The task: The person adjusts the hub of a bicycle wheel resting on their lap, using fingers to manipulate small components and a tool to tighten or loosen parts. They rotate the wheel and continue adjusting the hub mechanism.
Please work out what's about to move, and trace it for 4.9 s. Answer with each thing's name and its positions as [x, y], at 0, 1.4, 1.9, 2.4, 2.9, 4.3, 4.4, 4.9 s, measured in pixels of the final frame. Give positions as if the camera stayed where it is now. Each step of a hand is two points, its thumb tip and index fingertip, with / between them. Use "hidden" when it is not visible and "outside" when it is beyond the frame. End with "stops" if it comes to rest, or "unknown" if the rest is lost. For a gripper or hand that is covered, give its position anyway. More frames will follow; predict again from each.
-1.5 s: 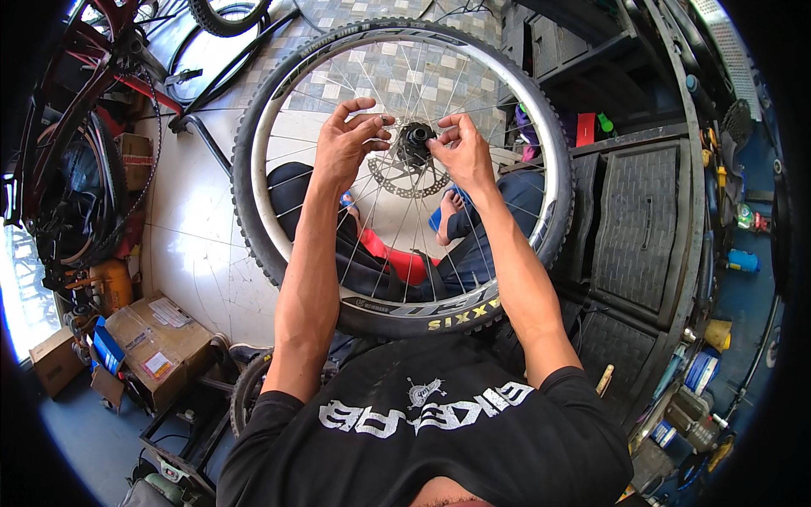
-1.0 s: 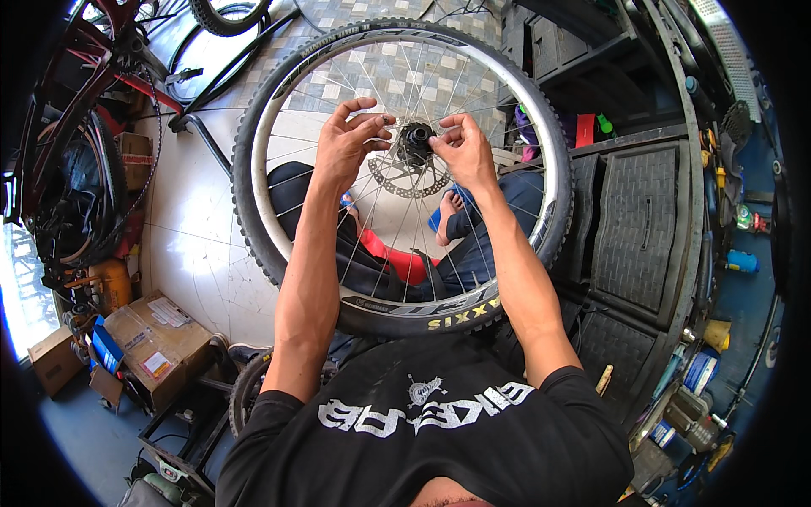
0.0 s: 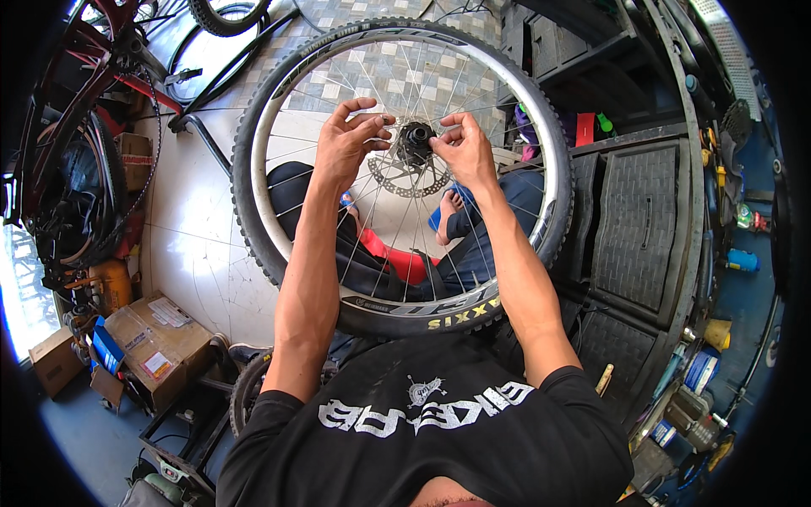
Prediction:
left hand: [382, 117]/[373, 104] [411, 138]/[404, 117] [410, 134]/[403, 114] [388, 120]/[380, 104] stops
right hand: [431, 141]/[443, 125] [422, 143]/[416, 110] [421, 140]/[419, 111] [448, 132]/[458, 113] [430, 149]/[439, 129] stops

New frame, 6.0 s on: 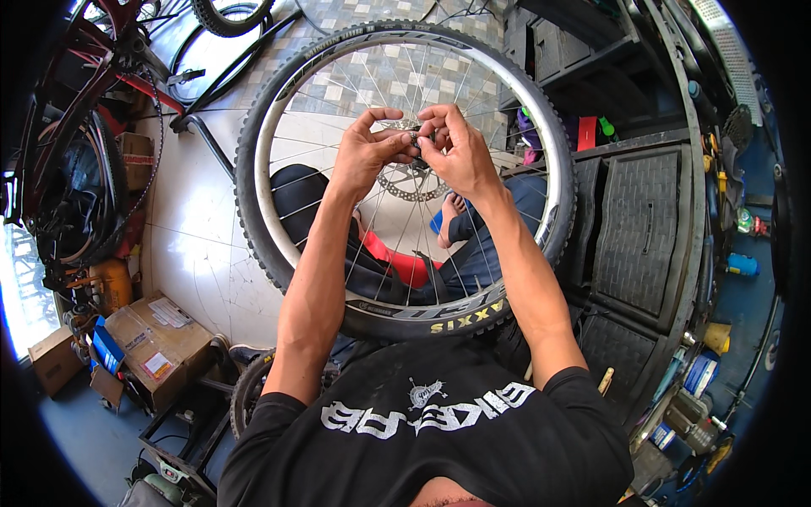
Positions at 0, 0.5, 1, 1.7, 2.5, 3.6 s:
left hand: [405, 135]/[399, 115] [410, 136]/[400, 114] [414, 139]/[404, 117] [417, 134]/[408, 115] [411, 136]/[408, 128] [394, 121]/[396, 116]
right hand: [423, 141]/[425, 116] [425, 142]/[426, 113] [425, 145]/[427, 111] [425, 135]/[432, 111] [423, 141]/[423, 109] [434, 153]/[444, 132]

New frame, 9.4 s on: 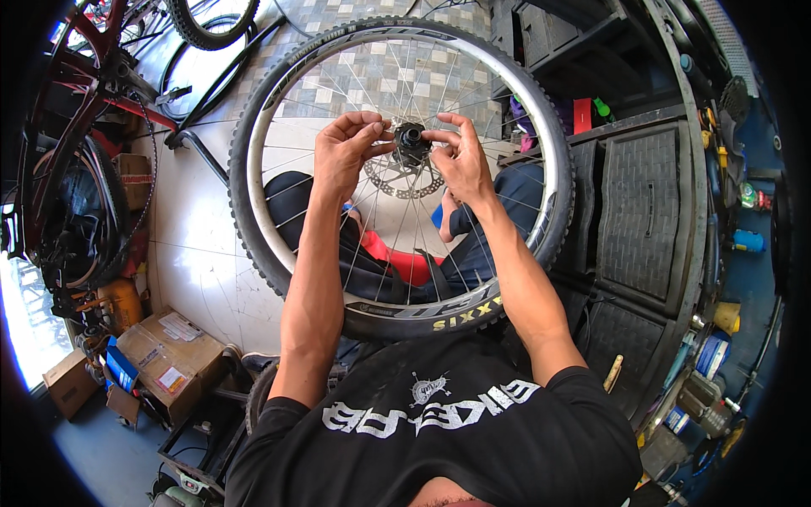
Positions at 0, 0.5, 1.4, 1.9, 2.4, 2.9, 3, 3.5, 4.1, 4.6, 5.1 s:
right hand: [436, 152]/[440, 119] [435, 151]/[440, 117] [434, 149]/[438, 116] [438, 140]/[451, 101] [414, 142]/[421, 100] [416, 145]/[415, 101] [416, 146]/[413, 103] [415, 146]/[414, 112] [414, 139]/[421, 117] [431, 145]/[443, 129] [422, 147]/[432, 133]

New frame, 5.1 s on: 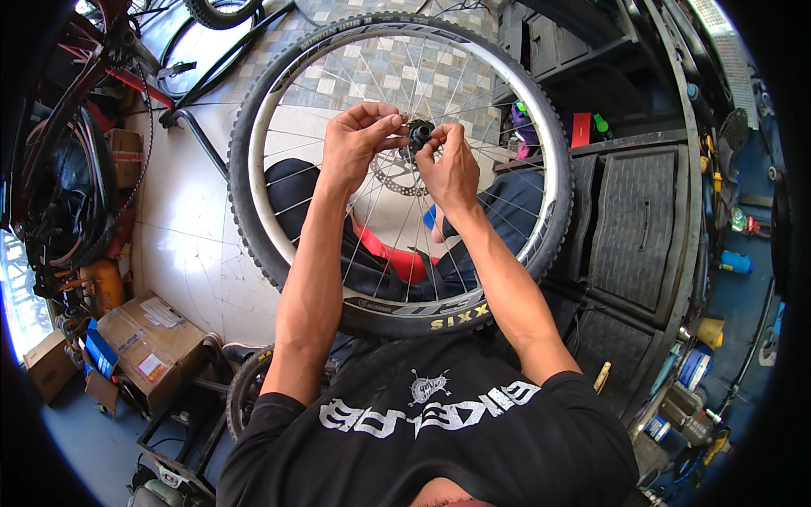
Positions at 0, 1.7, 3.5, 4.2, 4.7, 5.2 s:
right hand: [430, 146]/[441, 132] [438, 148]/[447, 138] [438, 179]/[431, 147] stops

